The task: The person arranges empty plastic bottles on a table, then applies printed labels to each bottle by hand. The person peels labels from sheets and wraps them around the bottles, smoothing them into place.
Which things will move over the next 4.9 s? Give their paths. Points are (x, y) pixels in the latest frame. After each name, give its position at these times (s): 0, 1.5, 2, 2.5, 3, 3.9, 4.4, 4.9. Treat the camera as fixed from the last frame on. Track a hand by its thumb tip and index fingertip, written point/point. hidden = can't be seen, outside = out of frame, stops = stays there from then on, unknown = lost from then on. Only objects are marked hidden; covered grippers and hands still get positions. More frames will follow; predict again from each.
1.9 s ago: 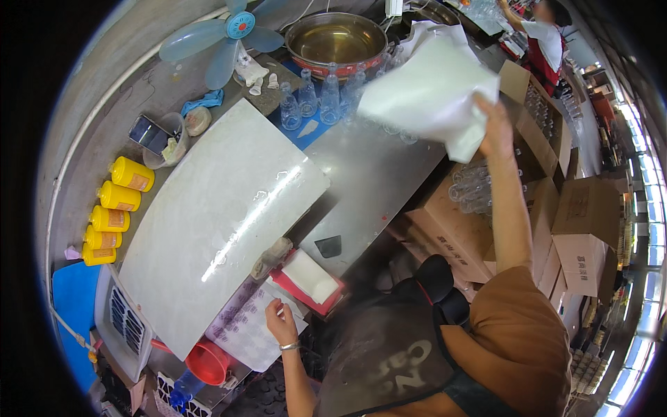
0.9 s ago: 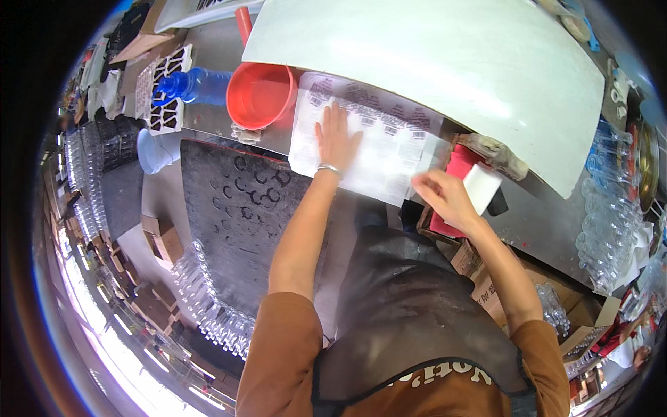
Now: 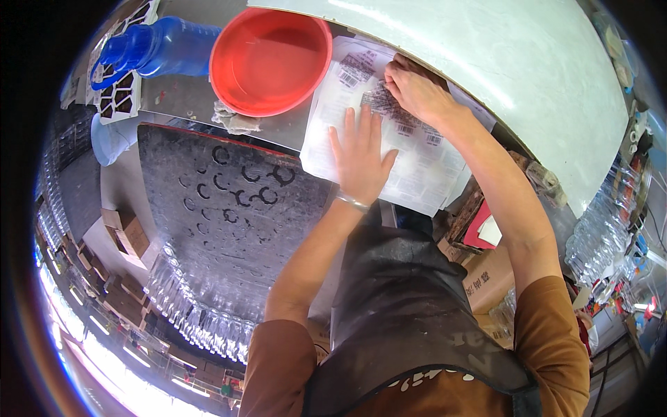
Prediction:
single clear barcode label: (388, 92) (403, 112) (443, 166) (533, 238) hidden hidden hidden hidden
right hand: (387, 83)/(393, 79) (420, 121)/(414, 109) (458, 175)/(458, 168) (547, 252)/(548, 247) (600, 285)/(599, 283) (500, 244)/(497, 239) (460, 216)/(455, 217) (454, 182)/(443, 189)

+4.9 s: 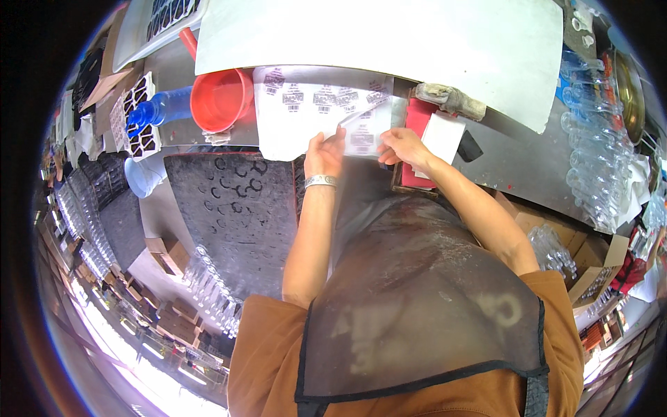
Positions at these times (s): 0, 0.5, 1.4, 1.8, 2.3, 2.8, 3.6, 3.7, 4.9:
sheet with a few barcode labels: (321, 115) (322, 117) (319, 118) (317, 119) (317, 118) (318, 117) (308, 109) (304, 111) (493, 43)
left hand: (321, 132)/(327, 127) (348, 156)/(349, 153) (383, 118)/(386, 104) (366, 124)/(382, 108) (356, 121)/(373, 104) (330, 132)/(324, 110) (258, 140)/(265, 131) (257, 140)/(261, 132) (428, 32)/(422, 17)
right hand: (382, 135)/(379, 145) (375, 146)/(372, 150) (372, 143)/(370, 153) (375, 142)/(374, 147) (373, 148)/(373, 151) (372, 149)/(375, 149) (345, 113)/(338, 108) (344, 113)/(337, 109) (549, 91)/(546, 82)

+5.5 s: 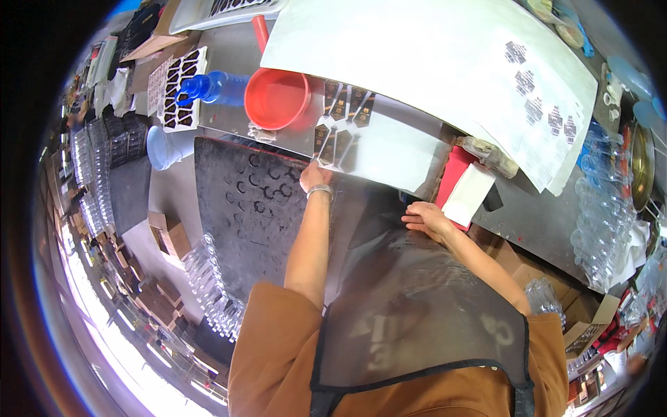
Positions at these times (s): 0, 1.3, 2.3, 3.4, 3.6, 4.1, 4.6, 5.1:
half-used sheet of black and gold labels: (373, 141) (564, 127) (521, 109) stops
full sheet of black and gold labels: (240, 4) (240, 4) outside outside stops
left hand: (314, 158)/(319, 162) (528, 82)/(528, 72) outside/(225, 8) (240, 3)/(255, 14) (242, 2)/(255, 14) outside/(259, 4) outside outside/(258, 1)
right hand: (409, 205)/(407, 206) (594, 178)/(597, 163) (402, 53)/(399, 36) (407, 57)/(405, 44) (407, 58)/(405, 44) unknown

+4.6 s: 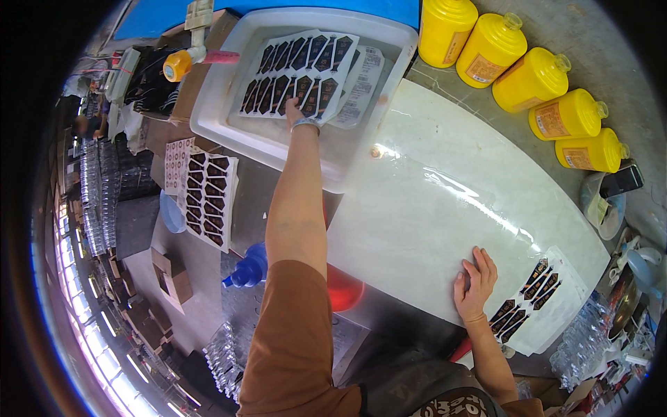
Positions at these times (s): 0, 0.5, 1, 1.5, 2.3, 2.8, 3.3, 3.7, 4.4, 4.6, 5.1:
full sheet of black and gold labels: (297, 76) (293, 75) (291, 76) (275, 85) (432, 251) (421, 254) (423, 257) (426, 260) (426, 262) (429, 265) (433, 266)
full sheet of barcode labels: (357, 88) (355, 87) (338, 97) (354, 117) (508, 328) (515, 368) stops
left hand: (294, 96)/(301, 92) (299, 100)/(299, 101) (282, 90)/(282, 89) (258, 89)/(260, 81) (422, 284)/(419, 266) (421, 314)/(433, 301) (416, 300)/(411, 300) (436, 313)/(440, 302) (440, 306)/(437, 303) stops
right hand: (463, 275)/(467, 263) (463, 274)/(466, 263) (462, 273)/(465, 263) (459, 268)/(465, 259) (475, 289)/(475, 279) (463, 315)/(454, 304) (459, 308)/(450, 300) (459, 308)/(449, 303) (460, 305)/(451, 300) (460, 307)/(451, 303) (474, 279)/(457, 274)

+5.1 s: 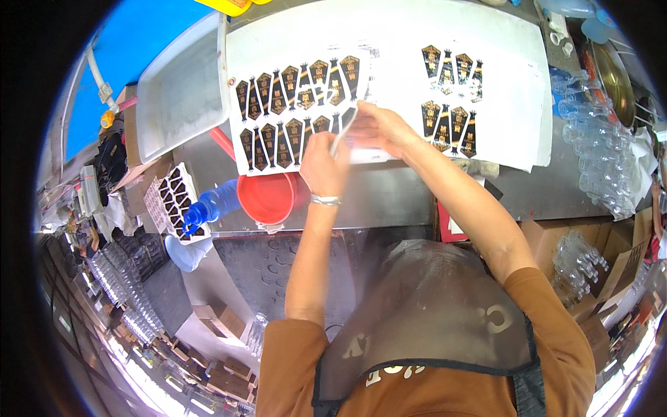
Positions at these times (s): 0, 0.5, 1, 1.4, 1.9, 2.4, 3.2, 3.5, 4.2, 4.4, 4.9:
full sheet of black and gold labels: (298, 113) (295, 114) (293, 118) (307, 224) (367, 229) (360, 184) (361, 194) stops
full sheet of barcode labels: (373, 85) (373, 85) (373, 85) (373, 85) (373, 85) (373, 85) (320, 121) (323, 112) (312, 113) (318, 121) (319, 117)
left hand: (342, 142)/(334, 141) (281, 174)/(300, 175) (236, 164)/(228, 152) (250, 279)/(238, 267) (317, 260)/(308, 251) (318, 212)/(311, 204) (286, 169)/(289, 170) (323, 154)/(331, 158) (342, 158)/(348, 155) (340, 168)/(342, 163) (285, 155)/(282, 142)
right hand: (358, 104)/(352, 115) (351, 116)/(344, 109) (363, 110)/(349, 103) (381, 210)/(364, 203) (421, 227)/(412, 218) (414, 179)/(410, 170) (428, 176)/(423, 164) (399, 87)/(394, 74) (343, 60)/(347, 57) (351, 74)/(355, 68) (369, 130)/(371, 129)

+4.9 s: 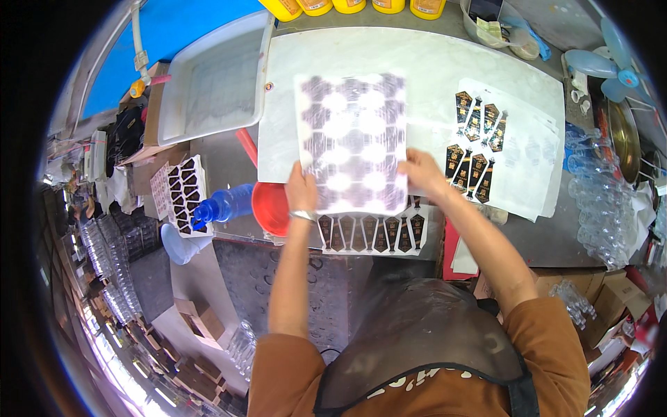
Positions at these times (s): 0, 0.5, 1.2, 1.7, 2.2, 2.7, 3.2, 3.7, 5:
sheet with a few barcode labels: (524, 156) (524, 156) (524, 156) (524, 156) (524, 156) (524, 156) (524, 156) (524, 156) (503, 153)
half-used sheet of black and gold labels: (498, 148) (498, 148) (498, 148) (498, 148) (498, 158) (514, 147) (517, 149) (387, 260) (400, 234)
full sheet of barcode labels: (351, 144) (332, 139) (318, 131) stops
left hand: (307, 174)/(305, 160) (292, 104)/(299, 99) (373, 125)/(368, 117) (425, 197)/(418, 193) (446, 194)/(438, 193) (478, 176)/(483, 180) (437, 143)/(436, 128) (330, 272)/(327, 264) (421, 183)/(414, 169)
right hand: (393, 164)/(393, 164) (299, 192)/(300, 192) (415, 217)/(407, 217) (537, 216)/(527, 224) (527, 211)/(522, 217) (561, 160)/(555, 159) (571, 199)/(564, 193) (455, 303)/(466, 299) (535, 211)/(534, 212)

